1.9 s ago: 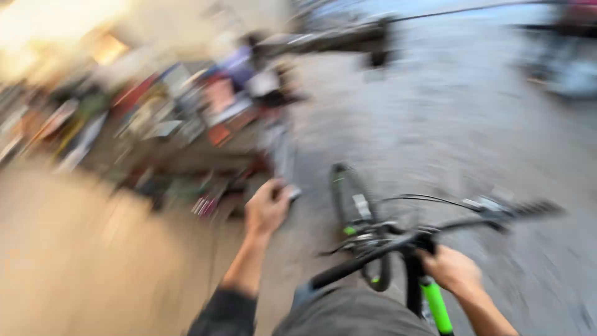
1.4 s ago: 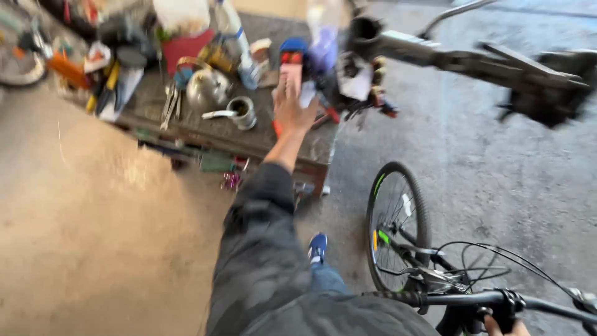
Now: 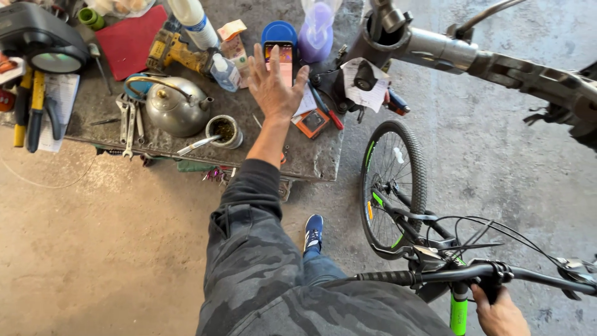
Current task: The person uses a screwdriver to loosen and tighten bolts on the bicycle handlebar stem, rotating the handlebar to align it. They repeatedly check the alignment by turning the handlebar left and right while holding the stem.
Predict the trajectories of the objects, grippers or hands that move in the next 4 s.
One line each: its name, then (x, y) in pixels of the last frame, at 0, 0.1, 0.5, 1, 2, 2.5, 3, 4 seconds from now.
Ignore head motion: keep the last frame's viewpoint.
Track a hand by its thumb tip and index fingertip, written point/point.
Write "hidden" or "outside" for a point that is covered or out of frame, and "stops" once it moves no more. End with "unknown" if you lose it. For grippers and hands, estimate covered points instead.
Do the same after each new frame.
black and green mountain bike: (454, 285) (459, 283) (443, 264) (469, 279) (466, 290) (470, 305) (486, 306) (503, 321)
red folding hex key tool: hidden hidden hidden hidden hidden (477, 327) (441, 295) (440, 294)
left hand: (307, 71)/(276, 48) (315, 70)/(288, 46) (340, 120)/(345, 100) (433, 287)/(434, 262) outside outside/(454, 307) (455, 296)/(447, 292) (454, 294)/(448, 294)
right hand: (479, 291)/(496, 297) (477, 287)/(495, 293) (450, 271)/(460, 275) (454, 272)/(459, 268) (465, 290)/(471, 284) (493, 305)/(474, 296) (488, 300)/(493, 295) (551, 274)/(558, 281)

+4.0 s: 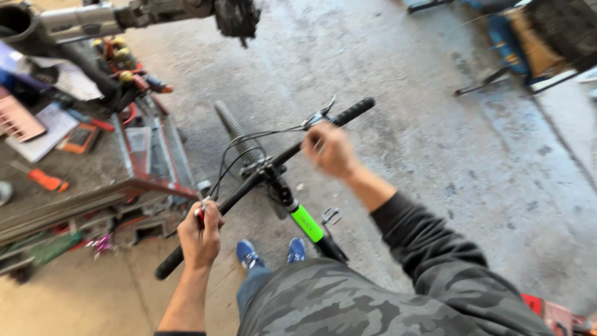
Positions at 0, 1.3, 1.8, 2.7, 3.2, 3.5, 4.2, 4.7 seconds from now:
black and green mountain bike: (290, 203) (302, 220) (297, 210) (292, 212) (295, 212) (299, 213) (304, 216) (295, 209)
red folding hex key tool: (201, 214) (293, 214) (293, 205) (274, 225) (280, 229) (267, 216) hidden hidden
left hand: (212, 206)/(220, 211) (303, 221)/(298, 227) (303, 211)/(302, 222) (278, 217)/(286, 220) (274, 204)/(286, 213) (278, 212)/(277, 227) (278, 231)/(268, 220) (189, 213)/(197, 221)

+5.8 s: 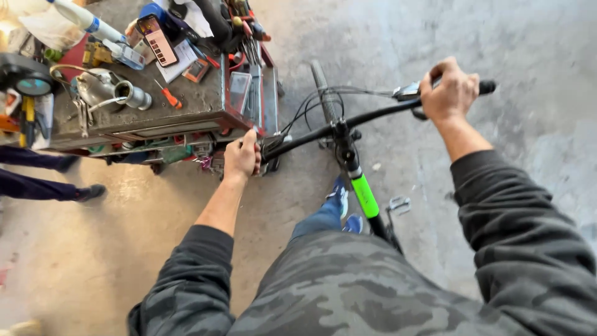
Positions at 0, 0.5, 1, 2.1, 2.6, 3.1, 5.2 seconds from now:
black and green mountain bike: (354, 173) (351, 177) (354, 174) (340, 172) (341, 170) (342, 170) (344, 157)
red folding hex key tool: hidden hidden (173, 136) (217, 159) (219, 162) (219, 161) (261, 145)
left hand: (249, 131)/(255, 151) (248, 132)/(254, 150) (174, 119)/(189, 129) (203, 138)/(216, 150) (207, 139)/(218, 151) (206, 139)/(217, 151) (272, 155)/(264, 147)
right hand: (429, 75)/(434, 75) (428, 79)/(432, 78) (420, 72)/(424, 70) (399, 75)/(403, 76) (402, 73)/(405, 73) (402, 74)/(404, 74) (494, 249)/(499, 249)

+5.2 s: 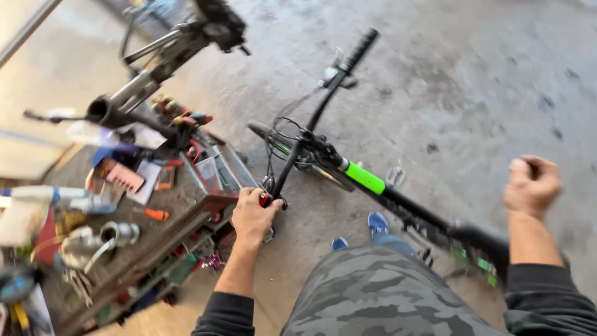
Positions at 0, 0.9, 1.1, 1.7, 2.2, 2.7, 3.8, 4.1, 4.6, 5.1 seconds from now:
black and green mountain bike: (343, 165) (368, 161) (371, 161) stops
red folding hex key tool: (265, 199) (282, 202) (283, 200) stops
left hand: (280, 202)/(268, 199) (298, 201)/(287, 199) (300, 198)/(289, 198) (298, 194)/(290, 196) (302, 198)/(293, 199) (302, 197)/(290, 196) (301, 196)/(293, 199) (301, 195)/(293, 198) (300, 194)/(287, 193) (300, 194)/(292, 198)
right hand: (526, 165)/(529, 162) (391, 34)/(390, 34) (397, 35)/(395, 31) (403, 41)/(402, 36) (402, 41)/(401, 37) (402, 43)/(401, 39) (398, 41)/(397, 39) (398, 41)/(398, 40) (397, 42)/(397, 40) (390, 45)/(390, 39)

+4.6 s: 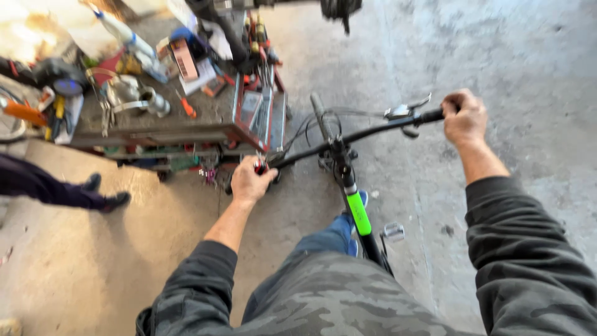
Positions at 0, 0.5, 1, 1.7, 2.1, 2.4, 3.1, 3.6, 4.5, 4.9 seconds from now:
red folding hex key tool: (261, 169) (260, 169) (259, 166) (254, 165) (280, 176) (315, 186) (333, 189) (343, 185) (343, 174) (330, 204)
left hand: (273, 173)/(264, 165) (275, 174)/(266, 172) (274, 163)/(262, 165) (270, 161)/(259, 171) (291, 172)/(293, 172) (322, 182)/(322, 196) (339, 168)/(341, 182) (344, 167)/(348, 180) (353, 173)/(345, 187) (340, 189)/(335, 199)

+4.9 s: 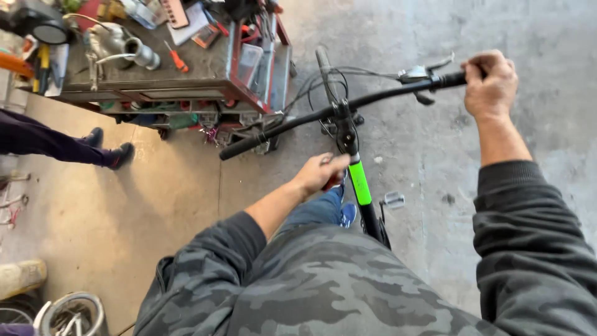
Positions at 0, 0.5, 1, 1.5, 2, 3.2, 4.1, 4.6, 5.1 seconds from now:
black and green mountain bike: (354, 159) (352, 163) (352, 163) (353, 162) (352, 162) (357, 163) (356, 168) stops
left hand: (343, 162)/(337, 172) (322, 154)/(326, 157) (335, 150)/(338, 158) (336, 149)/(339, 158) (337, 152)/(339, 156) (340, 154)/(339, 166) (332, 156)/(345, 167) (338, 175)/(330, 171) (340, 172)/(336, 171)
right hand: (471, 69)/(472, 65) (467, 73)/(469, 67) (470, 74)/(470, 70) (470, 76)/(471, 70) (474, 78)/(475, 74) (478, 78)/(480, 74) (475, 92)/(474, 87) (469, 91)/(469, 86) (459, 94)/(462, 87)

